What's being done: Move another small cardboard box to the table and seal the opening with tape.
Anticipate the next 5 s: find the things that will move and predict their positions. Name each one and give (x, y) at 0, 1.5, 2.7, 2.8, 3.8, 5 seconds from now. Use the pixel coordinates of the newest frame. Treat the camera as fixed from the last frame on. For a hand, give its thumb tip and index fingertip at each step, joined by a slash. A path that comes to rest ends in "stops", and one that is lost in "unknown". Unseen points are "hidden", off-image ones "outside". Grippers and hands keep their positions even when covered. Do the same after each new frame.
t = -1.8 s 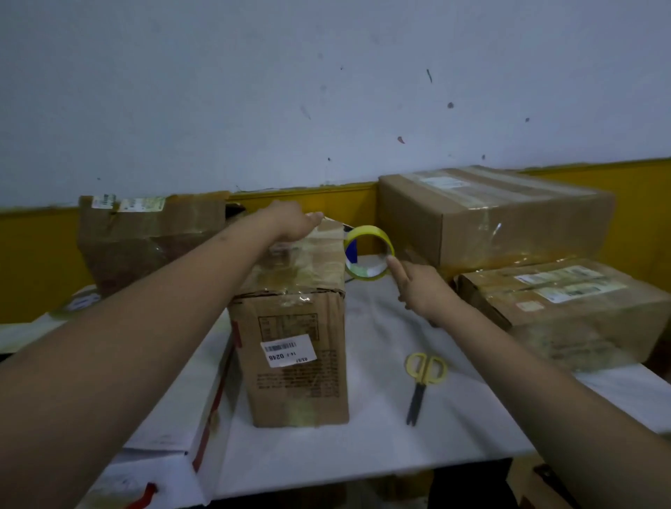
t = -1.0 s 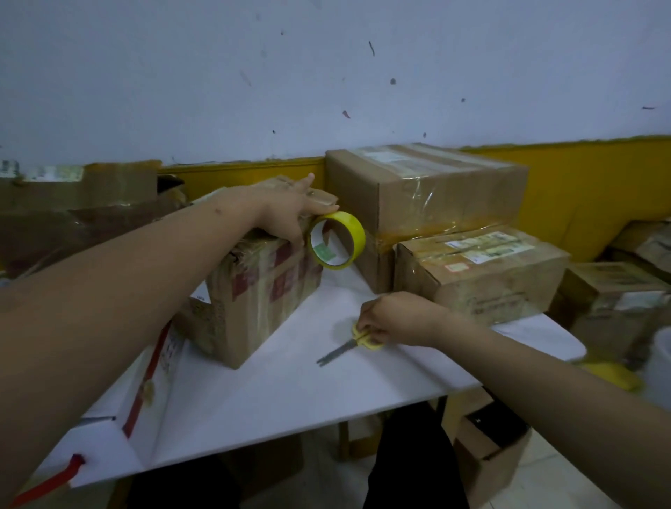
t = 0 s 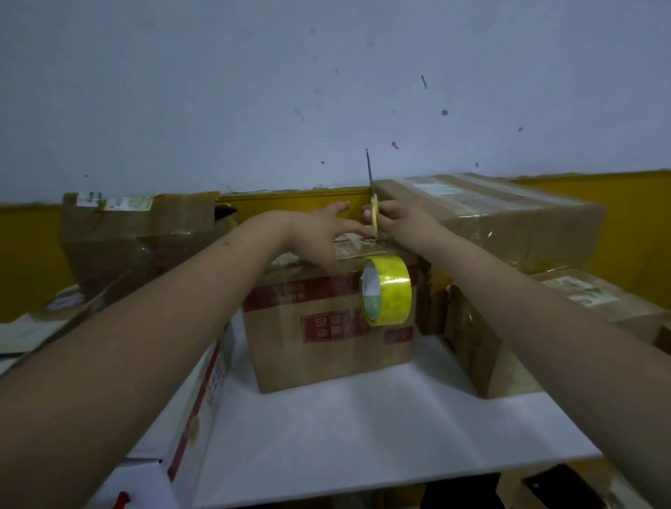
yellow tape roll: (386, 291) (388, 324) (347, 391) (349, 393) (311, 466) outside
yellow-handled scissors: (373, 199) (444, 277) (425, 366) (411, 377) (408, 380) (408, 380)
left hand: (339, 271)/(366, 232) (405, 287)/(387, 287) (364, 360)/(356, 355) (365, 361)/(357, 357) (330, 442)/(326, 421) (288, 462)/(244, 417)
right hand: (365, 211)/(361, 218) (457, 277)/(446, 303) (429, 384)/(438, 359) (430, 385)/(422, 360) (305, 412)/(327, 423) (329, 423)/(349, 384)

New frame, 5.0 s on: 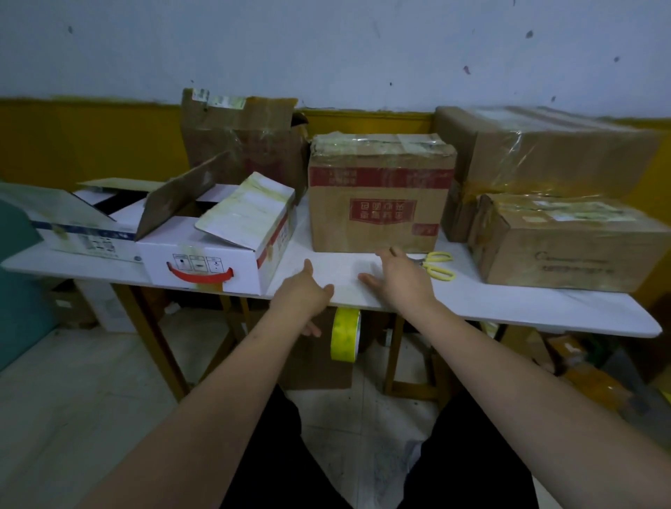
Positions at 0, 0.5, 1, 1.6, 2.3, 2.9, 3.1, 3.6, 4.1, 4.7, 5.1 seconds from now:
small brown cardboard box with red print: (380, 194) (380, 194) (379, 191) (375, 187) (377, 190) (386, 144) (383, 144) (380, 141) (388, 147) (369, 182) (389, 180)
left hand: (328, 283)/(302, 255) (396, 130)/(397, 119) (408, 142)/(403, 136) (381, 143)/(376, 137) (348, 170)/(323, 158) (323, 120)/(326, 142) (300, 98)/(312, 138) (291, 86)/(332, 117) (340, 134)/(349, 138) (333, 141)/(317, 130) (360, 137)/(350, 143)
right hand: (360, 269)/(379, 253) (432, 114)/(427, 114) (410, 162)/(407, 145) (405, 159)/(402, 146) (411, 173)/(440, 166) (430, 118)/(449, 159) (438, 108)/(449, 152) (436, 102)/(434, 119) (432, 108)/(441, 114) (407, 140)/(416, 147) (414, 134)/(419, 144)

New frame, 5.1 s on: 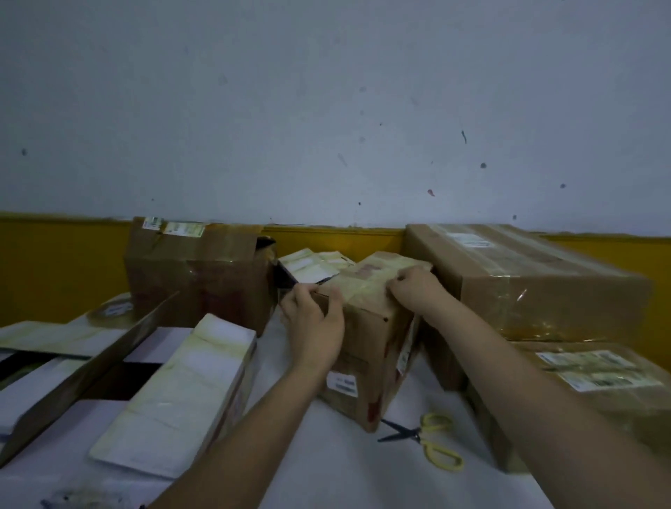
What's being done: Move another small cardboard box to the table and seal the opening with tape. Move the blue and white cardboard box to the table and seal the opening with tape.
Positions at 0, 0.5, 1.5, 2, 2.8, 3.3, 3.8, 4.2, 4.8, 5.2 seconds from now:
small brown cardboard box with red print: (369, 336) (377, 326) (383, 290) (387, 267) stops
blue and white cardboard box: (311, 271) (315, 277) (307, 293) (308, 290) (323, 345) (327, 348) (321, 353) (326, 367) (332, 364) (331, 359)
white carton with red stripe and handle: (136, 409) (136, 409) (136, 409) (136, 409) (159, 438) (128, 447) (155, 414) (137, 394) stops
left hand: (331, 286)/(319, 290) (331, 300)/(327, 268) (285, 304)/(284, 287) (296, 294)/(288, 274) (315, 318)/(285, 301) (240, 420)/(230, 342) (258, 347)/(228, 301) (341, 343)/(341, 298) (383, 294)/(363, 299) (382, 336)/(408, 317)
right hand: (392, 275)/(398, 281) (363, 322)/(366, 271) (394, 282)/(385, 253) (318, 286)/(341, 269) (364, 321)/(373, 314) (374, 329)/(380, 323) (372, 336)/(380, 332) (378, 345)/(384, 346) (387, 343)/(390, 336) (410, 325)/(403, 328)

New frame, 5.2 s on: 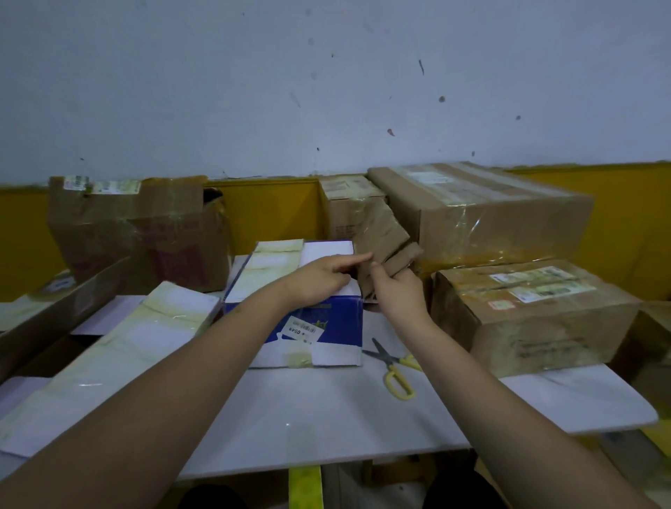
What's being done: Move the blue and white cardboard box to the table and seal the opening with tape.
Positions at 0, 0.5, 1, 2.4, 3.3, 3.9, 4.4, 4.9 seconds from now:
yellow tape roll: (305, 489) (305, 489) (309, 499) (331, 474) (377, 237) (425, 241) (423, 234) (403, 234)
left hand: (346, 275)/(370, 254) (360, 285)/(365, 262) (276, 448)/(276, 464) (320, 394)/(321, 396) (333, 243)/(332, 247) (362, 256)/(350, 264) (372, 270)/(371, 284) (366, 269)/(360, 285)
right hand: (372, 261)/(365, 265) (358, 271)/(355, 292) (316, 455)/(340, 508) (334, 422)/(321, 423) (358, 207)/(376, 225) (389, 217)/(419, 220) (377, 232)/(405, 228) (364, 237)/(387, 224)

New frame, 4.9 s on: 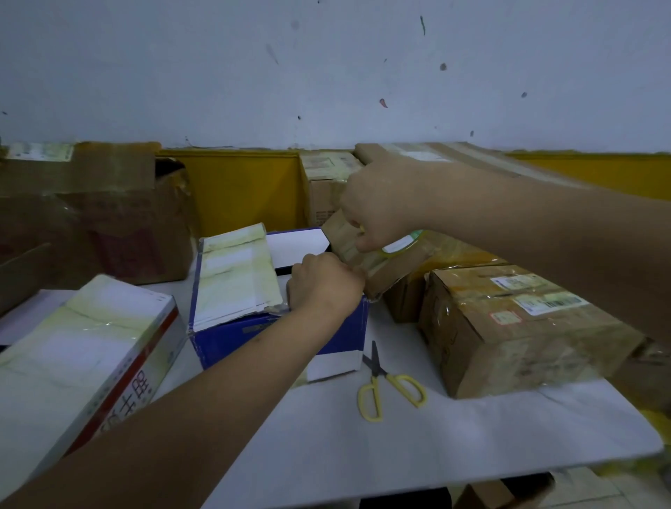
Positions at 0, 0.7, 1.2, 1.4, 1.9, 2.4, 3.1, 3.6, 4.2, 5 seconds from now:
yellow tape roll: (396, 229) (399, 222) (334, 216) (335, 223) (403, 177) (379, 228) (292, 245) (340, 262) (358, 318) (351, 315)
blue and white cardboard box: (279, 306) (281, 306) (245, 309) (247, 308) (248, 308) (247, 305) (252, 307) (249, 307) (252, 303) (246, 302)
left hand: (350, 267)/(341, 286) (397, 285)/(360, 261) (338, 275)/(336, 277) (356, 275)/(341, 283) (339, 268)/(326, 241) (344, 268)/(342, 270) (263, 252)/(282, 251) (261, 242)/(267, 251) (257, 259)/(249, 237) (314, 290)/(301, 248)
right hand: (349, 231)/(377, 217) (346, 216)/(368, 208) (339, 212)/(347, 198) (347, 210)/(345, 206) (409, 146)/(388, 143) (399, 231)/(395, 222) (309, 242)/(299, 227) (348, 247)/(332, 231) (365, 297)/(342, 278) (365, 380)/(395, 372)

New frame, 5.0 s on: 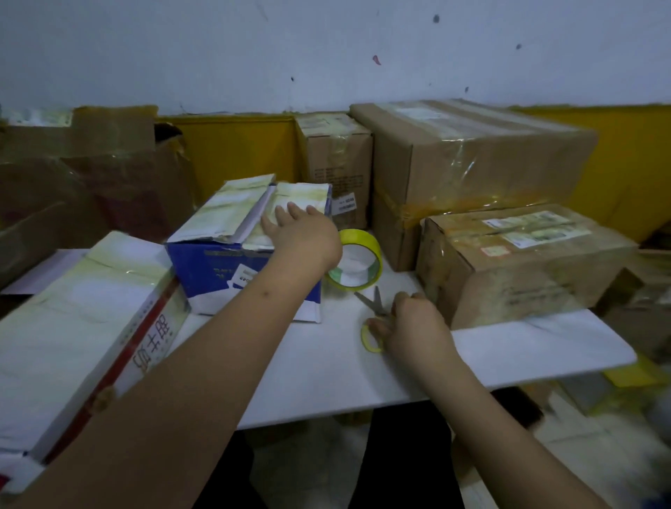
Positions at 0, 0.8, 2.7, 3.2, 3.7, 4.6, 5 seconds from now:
yellow tape roll: (352, 260) (354, 274) (369, 279) (380, 282) (372, 331) (304, 418) (309, 459)
yellow-handled scissors: (379, 315) (423, 248) (379, 238) (401, 227) (391, 288) (392, 439) (392, 439)
blue and white cardboard box: (254, 250) (276, 253) stops
left hand: (317, 238)/(302, 200) (343, 289)/(325, 270) (385, 261)/(374, 253) (387, 262)/(375, 252) (380, 302)/(375, 284) (321, 394)/(291, 346) (309, 394)/(261, 360)
right hand: (367, 317)/(395, 310) (407, 267)/(420, 284) (379, 255)/(417, 228) (402, 243)/(424, 217) (393, 287)/(402, 277) (288, 348)/(302, 357) (287, 362)/(299, 372)

